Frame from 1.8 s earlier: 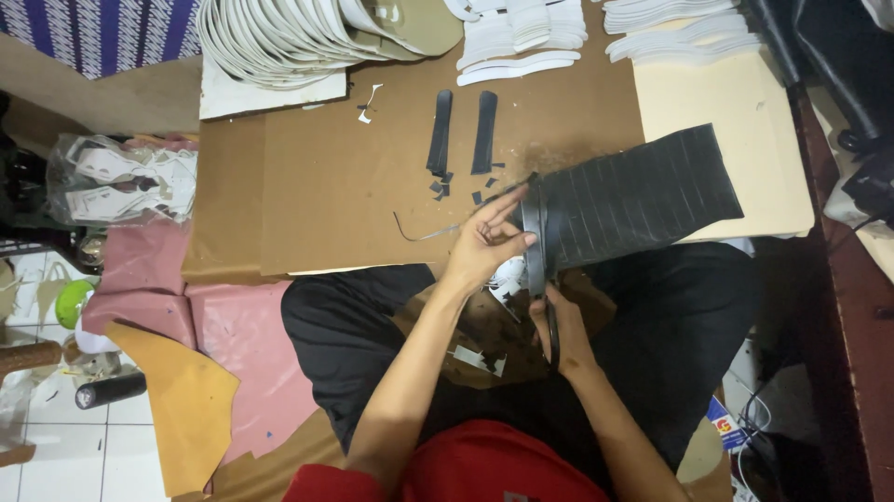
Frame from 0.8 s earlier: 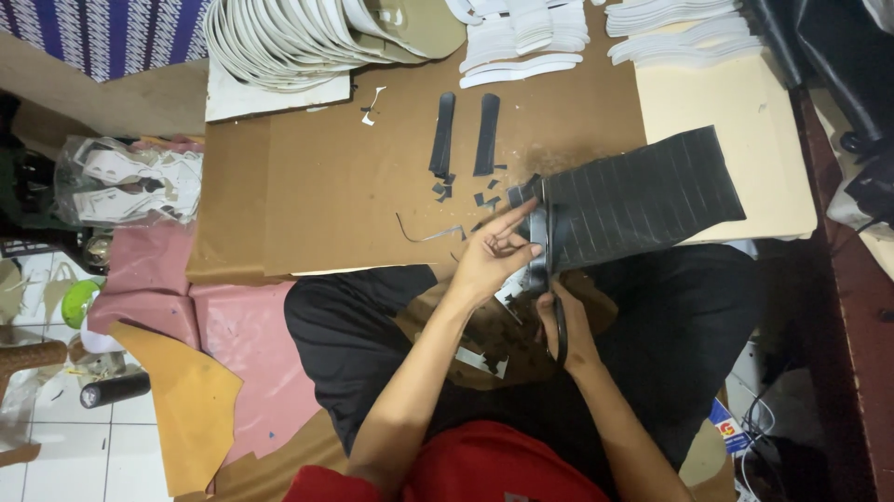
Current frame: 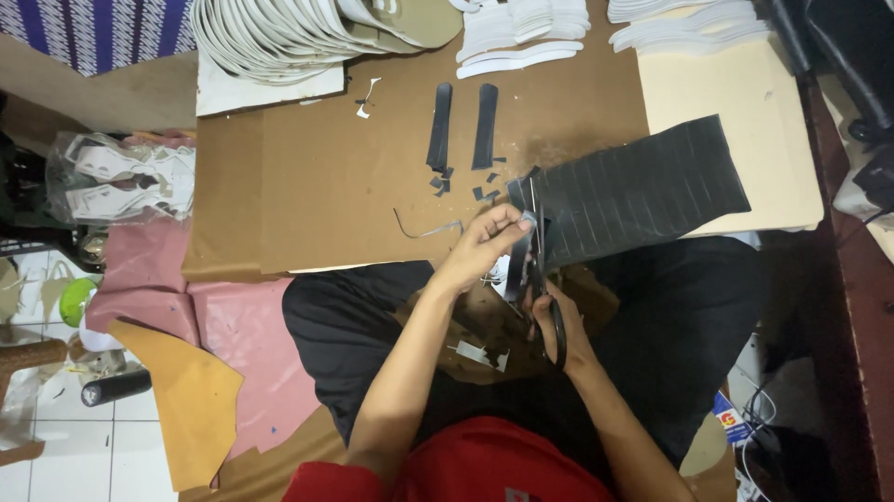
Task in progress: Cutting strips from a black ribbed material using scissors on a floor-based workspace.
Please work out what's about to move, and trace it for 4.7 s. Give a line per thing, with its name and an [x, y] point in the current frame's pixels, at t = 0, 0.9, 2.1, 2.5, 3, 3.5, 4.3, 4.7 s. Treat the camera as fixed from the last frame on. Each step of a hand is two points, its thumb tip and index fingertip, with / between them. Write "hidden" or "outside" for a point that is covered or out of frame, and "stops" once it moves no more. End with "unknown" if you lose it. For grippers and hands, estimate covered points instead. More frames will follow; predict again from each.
large black scissors: [545, 279] [543, 287] [536, 293] [536, 288] [560, 275] [563, 276] [582, 271] [582, 272]
narrow black strip: [520, 259] [512, 231] [484, 231] [485, 226] [482, 145] [490, 130] stops
left hand: [532, 224]/[529, 230] [518, 225]/[521, 227] [502, 242]/[502, 244] [483, 222]/[484, 233] [481, 128]/[474, 126] [490, 123]/[475, 126] [540, 217]/[521, 201] [544, 196]/[542, 189]
right hand: [546, 297]/[522, 306] [543, 298]/[531, 323] [544, 303]/[523, 329] [531, 314]/[539, 324] [568, 283]/[552, 315] [572, 281]/[555, 316] [586, 277]/[564, 306] [583, 284]/[561, 308]

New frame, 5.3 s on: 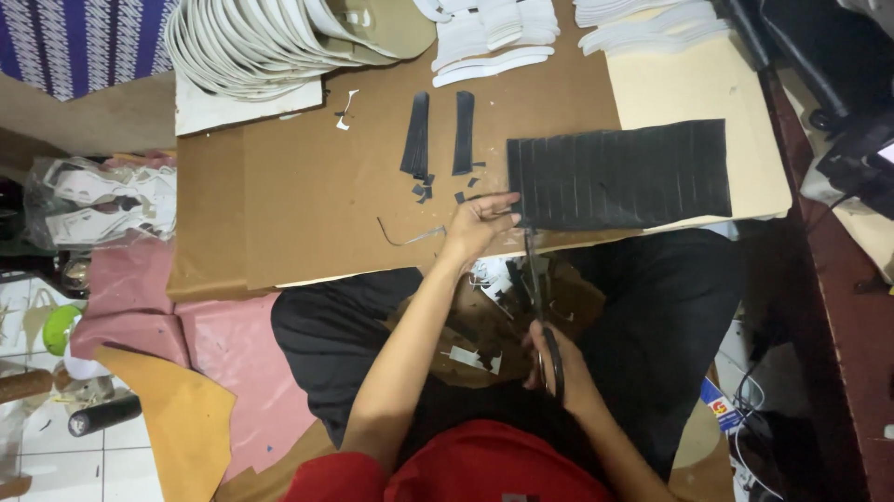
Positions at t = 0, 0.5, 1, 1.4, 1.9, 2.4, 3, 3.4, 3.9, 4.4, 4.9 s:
large black scissors: [539, 310] [535, 294] [535, 289] [536, 289] [536, 290] [538, 278] [534, 278] [537, 266] [536, 271] [541, 265] [538, 263]
left hand: [519, 222]/[516, 196] [520, 238]/[515, 210] [519, 240]/[512, 213] [520, 241]/[513, 214] [522, 229]/[512, 202] [522, 234]/[512, 205] [515, 216]/[507, 189] [520, 223]/[509, 193] [518, 208]/[506, 179] stops
right hand: [537, 324]/[525, 351] [529, 297]/[525, 336] [532, 297]/[530, 336] [534, 295]/[530, 336] [528, 299]/[532, 342] [531, 282]/[530, 325] [526, 284]/[532, 328] [532, 264]/[529, 310] [528, 269]/[533, 314] [530, 251]/[530, 297] [523, 251]/[532, 296]

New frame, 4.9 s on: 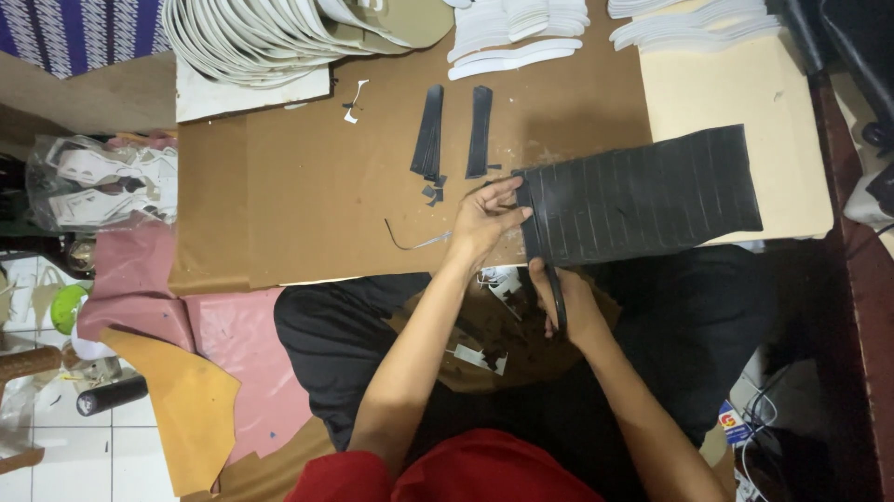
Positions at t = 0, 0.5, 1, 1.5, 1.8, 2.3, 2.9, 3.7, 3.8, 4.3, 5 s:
large black scissors: [549, 271] [547, 268] [602, 198] [616, 200] [552, 272] [534, 285] [536, 285] [540, 288] [540, 288] [539, 295] [536, 295]
narrow black strip: hidden hidden [524, 244] [493, 215] [460, 208] [467, 214] [475, 213] [499, 206] [494, 202] [501, 179] [513, 187]
left hand: [529, 216]/[518, 182] [529, 214]/[516, 180] [519, 245]/[517, 200] [515, 241]/[511, 217] [503, 224]/[484, 199] [510, 225]/[491, 202] [515, 224]/[496, 200] [519, 224]/[497, 194] [520, 224]/[495, 194] [521, 229]/[509, 185] [522, 238]/[510, 181]
right hand: [534, 258]/[540, 304] [532, 256]/[540, 302] [544, 241]/[559, 233] [544, 235]/[564, 230] [538, 297]/[526, 288] [535, 321]/[511, 302] [534, 316]/[524, 315] [544, 325]/[525, 326] [544, 325]/[526, 328] [542, 337]/[528, 336] [538, 338]/[524, 337]

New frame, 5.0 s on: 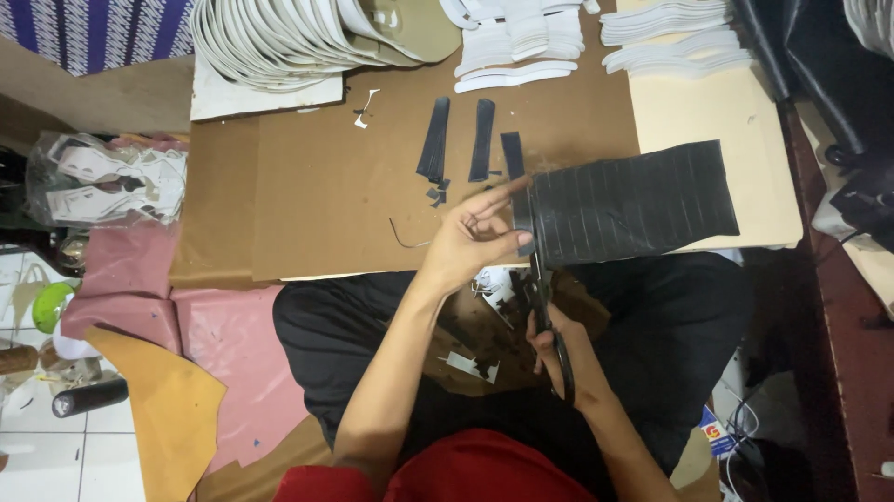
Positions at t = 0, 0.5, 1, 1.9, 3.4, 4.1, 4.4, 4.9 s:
narrow black strip: [520, 194] [522, 200] [528, 213] [537, 240] [485, 239] [486, 254] stops
left hand: [527, 242]/[517, 188] [532, 244]/[519, 177] [532, 247]/[529, 182] [536, 248]/[532, 185] [503, 225]/[501, 215] [507, 236]/[506, 229] [505, 234]/[506, 228] [503, 227]/[512, 224]
right hand: [545, 334]/[528, 338] [542, 332]/[538, 348] [550, 348]/[529, 342] [544, 341]/[532, 338] [553, 344]/[527, 334] [544, 339]/[541, 344] stops

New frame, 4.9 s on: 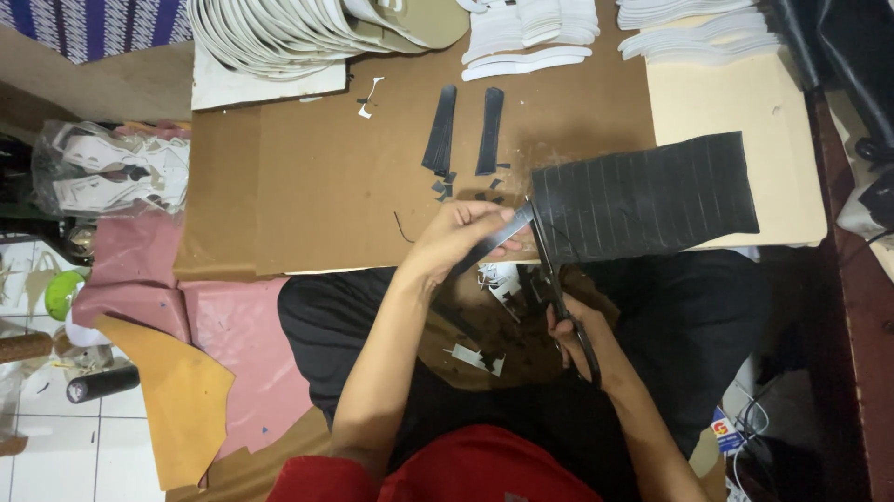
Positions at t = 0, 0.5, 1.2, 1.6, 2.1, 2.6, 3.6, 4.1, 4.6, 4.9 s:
large black scissors: [556, 290] [553, 291] [615, 227] [612, 172] [565, 135] [626, 197] [644, 250] [631, 239] [616, 246] [628, 250]
black ribbed sheet: [644, 198] [644, 198] [644, 198] [644, 198] [644, 198] [644, 198] [644, 198] [644, 198] [638, 191] [654, 183]
narrow black strip: [494, 240] [491, 244] [535, 231] [526, 236] [505, 214] [446, 113] [450, 119] stops
left hand: [509, 216]/[518, 213] [517, 222]/[517, 223] [499, 209]/[506, 191] [526, 267]/[518, 238] [501, 216]/[499, 213] [444, 113]/[434, 113] [468, 118]/[450, 102] [550, 249]/[562, 231] [559, 235]/[524, 220] [569, 190]/[547, 187]
right hand: [560, 325]/[550, 331] [552, 326]/[555, 331] [539, 258]/[565, 245] [542, 212]/[571, 199] [518, 178]/[547, 175] [571, 217]/[597, 224] [613, 265]/[617, 282] [594, 261]/[605, 270] [584, 260]/[595, 266] [596, 266]/[603, 275]

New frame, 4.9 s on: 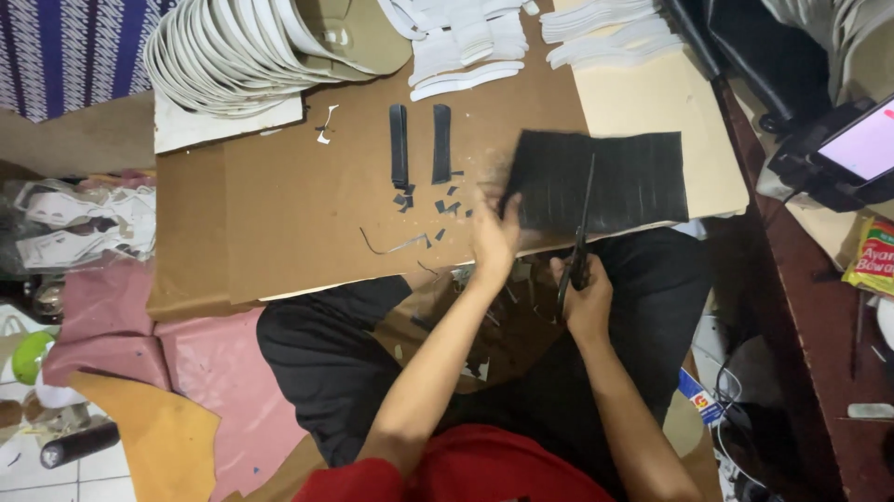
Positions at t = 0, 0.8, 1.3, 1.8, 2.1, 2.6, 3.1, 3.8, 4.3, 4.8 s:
large black scissors: [581, 244] [531, 312] [518, 285] [520, 284] [520, 283] [520, 285] [521, 279] [522, 273] stops
black ribbed sheet: [596, 181] [584, 176] [583, 178] [583, 178] [584, 178] [583, 186] [586, 191] [586, 197] stops
left hand: [521, 196]/[501, 196] [497, 221]/[493, 196] [503, 236]/[495, 211] [505, 236]/[496, 209] [507, 237]/[498, 210] [505, 236]/[492, 209] [505, 241]/[495, 213] [504, 232]/[490, 205] [499, 224]/[485, 195] [502, 224]/[487, 195]
right hand: [555, 262]/[564, 270] [530, 326]/[526, 350] [513, 291]/[514, 326] [519, 289]/[516, 327] [515, 290]/[518, 329] [515, 290]/[516, 331] [515, 286]/[521, 327] [516, 273]/[517, 317] [513, 272]/[518, 316] [511, 259]/[519, 305]

